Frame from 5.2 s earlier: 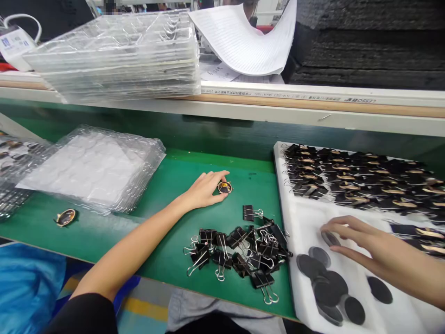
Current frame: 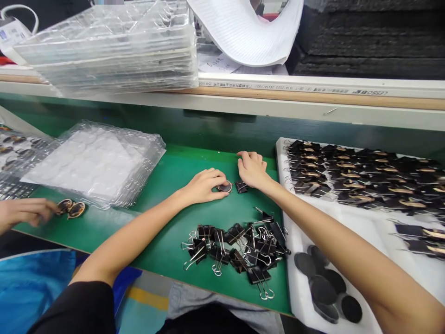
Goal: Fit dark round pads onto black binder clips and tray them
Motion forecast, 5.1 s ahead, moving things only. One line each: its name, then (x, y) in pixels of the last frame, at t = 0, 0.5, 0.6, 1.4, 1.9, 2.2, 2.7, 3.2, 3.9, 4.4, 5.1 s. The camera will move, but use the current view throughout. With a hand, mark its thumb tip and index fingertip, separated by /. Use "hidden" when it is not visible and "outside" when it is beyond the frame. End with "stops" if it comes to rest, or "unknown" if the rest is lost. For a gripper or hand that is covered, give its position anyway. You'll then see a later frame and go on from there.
rose-gold watch case: (225, 186) (230, 188) (231, 186) (234, 185) (230, 182) (232, 177) (235, 170) (237, 167) (238, 168) (241, 164) (233, 185)
dark round pad: (224, 186) (230, 187) (231, 186) (234, 183) (230, 181) (232, 176) (235, 171) (237, 167) (238, 168) (241, 164) (234, 185)
black binder clip: (241, 186) (241, 185) (241, 185) (244, 184) (240, 180) (242, 176) (245, 171) (247, 169) (248, 170) (251, 167) (243, 183)
black binder clip: hidden hidden hidden hidden hidden hidden (244, 226) (239, 211) (223, 194) (223, 170) (226, 184)
left hand: (227, 193)/(226, 187) (234, 193)/(233, 186) (236, 193)/(234, 186) (236, 188)/(235, 185) (233, 183)/(229, 183) (233, 176)/(225, 177) (251, 228)/(248, 230) (241, 209)/(241, 203) (223, 175)/(209, 183) (221, 163)/(216, 169) (235, 177)/(230, 176)
right hand: (240, 159)/(237, 156) (246, 163)/(247, 155) (246, 163)/(247, 155) (247, 151)/(241, 156) (237, 186)/(238, 185) (241, 177)/(245, 182) (251, 160)/(244, 177) (252, 157)/(245, 172) (250, 158)/(247, 172) (252, 155)/(248, 168) (245, 179)/(235, 181)

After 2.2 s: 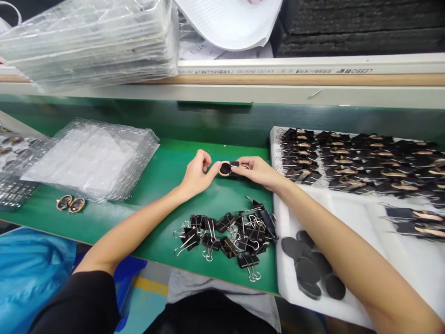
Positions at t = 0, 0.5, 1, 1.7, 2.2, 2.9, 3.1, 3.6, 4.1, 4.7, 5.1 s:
rose-gold watch case: (225, 169) (227, 162) (230, 159) (230, 160) (232, 156) (225, 177) (226, 182) (234, 159) (230, 170) stops
dark round pad: (225, 168) (227, 162) (230, 159) (230, 160) (232, 156) (226, 177) (226, 182) (235, 159) (231, 170) hidden hidden
black binder clip: (234, 167) (237, 162) (239, 161) (240, 161) (243, 158) (234, 174) (234, 176) (244, 158) (241, 166) (238, 166) (238, 171)
black binder clip: hidden (234, 214) (230, 201) (215, 186) (214, 162) (218, 176) (220, 175) (216, 166) (220, 173) (222, 171) (219, 174)
left hand: (223, 167)/(215, 168) (240, 216)/(237, 219) (230, 199)/(232, 194) (214, 167)/(201, 175) (212, 155)/(207, 161) (226, 168)/(222, 168) (224, 175)/(213, 186) (214, 170)/(208, 180) (216, 179)/(208, 184) (218, 177)/(210, 183) (217, 162)/(217, 176)
right hand: (230, 168)/(236, 173) (239, 151)/(235, 168) (240, 147)/(237, 163) (239, 148)/(238, 163) (241, 145)/(239, 158) (233, 169)/(225, 172) (232, 171)/(225, 176) (240, 152)/(239, 158) (227, 174)/(236, 168) (226, 173)/(239, 169) (230, 174)/(230, 167)

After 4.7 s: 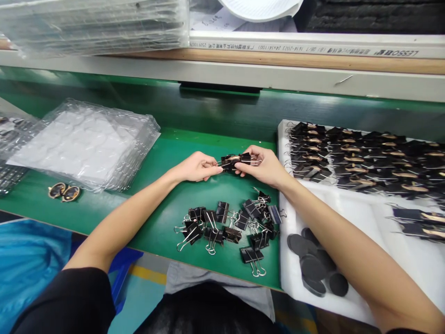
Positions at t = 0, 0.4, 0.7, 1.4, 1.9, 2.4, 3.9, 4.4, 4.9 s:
rose-gold watch case: (235, 163) (233, 164) (230, 162) (224, 167) (222, 167) (225, 166) outside outside hidden
black binder clip: (245, 160) (243, 164) (241, 160) (235, 167) (231, 169) (232, 169) outside outside hidden
black binder clip: (227, 163) (225, 167) (222, 164) (214, 165) (214, 165) (216, 165) outside (427, 244) hidden
left hand: (223, 170)/(214, 176) (224, 154)/(222, 168) (223, 154)/(218, 166) (225, 172)/(226, 164) (223, 168)/(224, 162) (224, 169)/(225, 163) (226, 171)/(237, 157) stops
right hand: (233, 166)/(245, 162) (237, 167)/(237, 160) (234, 171)/(232, 147) (228, 174)/(227, 165) (235, 172)/(238, 168) (233, 175)/(237, 167) outside outside (412, 227)/(402, 215)

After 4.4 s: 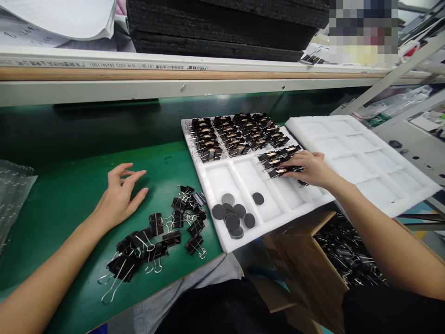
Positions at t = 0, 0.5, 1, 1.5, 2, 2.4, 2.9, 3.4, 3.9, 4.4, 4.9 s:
rose-gold watch case: outside outside outside outside (72, 251) (114, 192) (121, 190) (121, 190) (119, 191) (117, 196) (111, 198)
dark round pad: hidden hidden hidden hidden hidden hidden hidden (222, 202) (129, 187) (124, 194) (117, 195)
black binder clip: hidden hidden hidden hidden hidden hidden hidden hidden (165, 212) (165, 212) (148, 187)
left hand: (145, 189)/(147, 172) (144, 189)/(145, 171) (52, 270)/(44, 262) outside (82, 254)/(90, 245) (124, 197)/(120, 174) (129, 192)/(130, 175) (131, 193)/(126, 172) (131, 195)/(123, 171) (131, 195)/(130, 188) (121, 196)/(117, 184)
right hand: (282, 169)/(282, 167) (258, 169)/(254, 165) (172, 191)/(159, 191) unknown

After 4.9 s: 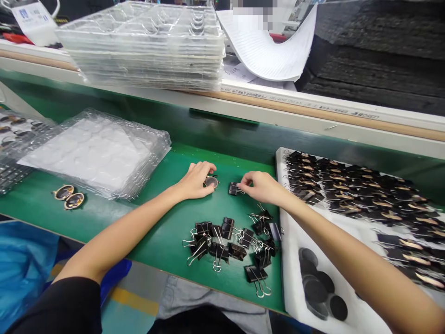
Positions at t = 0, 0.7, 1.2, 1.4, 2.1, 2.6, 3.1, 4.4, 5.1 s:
rose-gold watch case: (211, 183) (216, 180) (221, 178) (223, 178) (220, 181) (215, 188) (215, 186) (232, 184) (225, 181)
dark round pad: (211, 182) (217, 181) (222, 180) (223, 180) (218, 182) (213, 187) (214, 186) (230, 184) hidden
black binder clip: (234, 188) (232, 185) (233, 185) (232, 184) (222, 175) (217, 180) (209, 178) (223, 185) (217, 180)
black binder clip: hidden hidden hidden hidden (266, 213) (270, 204) (236, 185) (235, 185) (234, 181)
left hand: (213, 184)/(215, 173) (217, 189)/(219, 174) (223, 189)/(223, 173) (225, 188)/(224, 172) (225, 193)/(224, 169) (220, 198)/(225, 171) (211, 194)/(219, 172) (226, 193)/(223, 181) (220, 169)/(212, 175)
right hand: (238, 184)/(243, 190) (235, 156)/(237, 156) (240, 163)/(242, 158) (241, 163)/(241, 158) (243, 185)/(241, 186) (263, 208)/(261, 205) (228, 173)/(235, 172) (243, 165)/(242, 155) (227, 190)/(222, 171)

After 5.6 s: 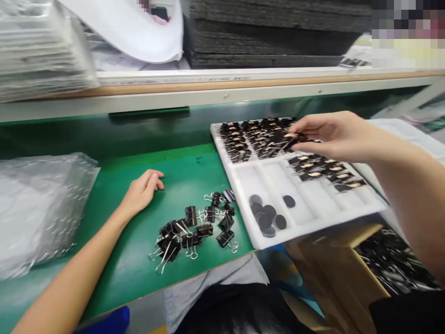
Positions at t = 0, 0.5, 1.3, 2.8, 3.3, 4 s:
rose-gold watch case: (292, 141) (340, 182) hidden hidden hidden hidden
black binder clip: (286, 145) (330, 183) hidden hidden hidden hidden
black binder clip: (300, 138) (352, 183) hidden hidden hidden hidden
rose-gold watch case: hidden hidden hidden outside outside (161, 203)
left hand: (158, 175)/(163, 178) (163, 173)/(165, 178) (164, 176)/(165, 177) (134, 216)/(126, 211) outside (161, 208)/(164, 204)
right hand: (292, 148)/(288, 139) (334, 185)/(326, 182) (313, 165)/(303, 165) unknown

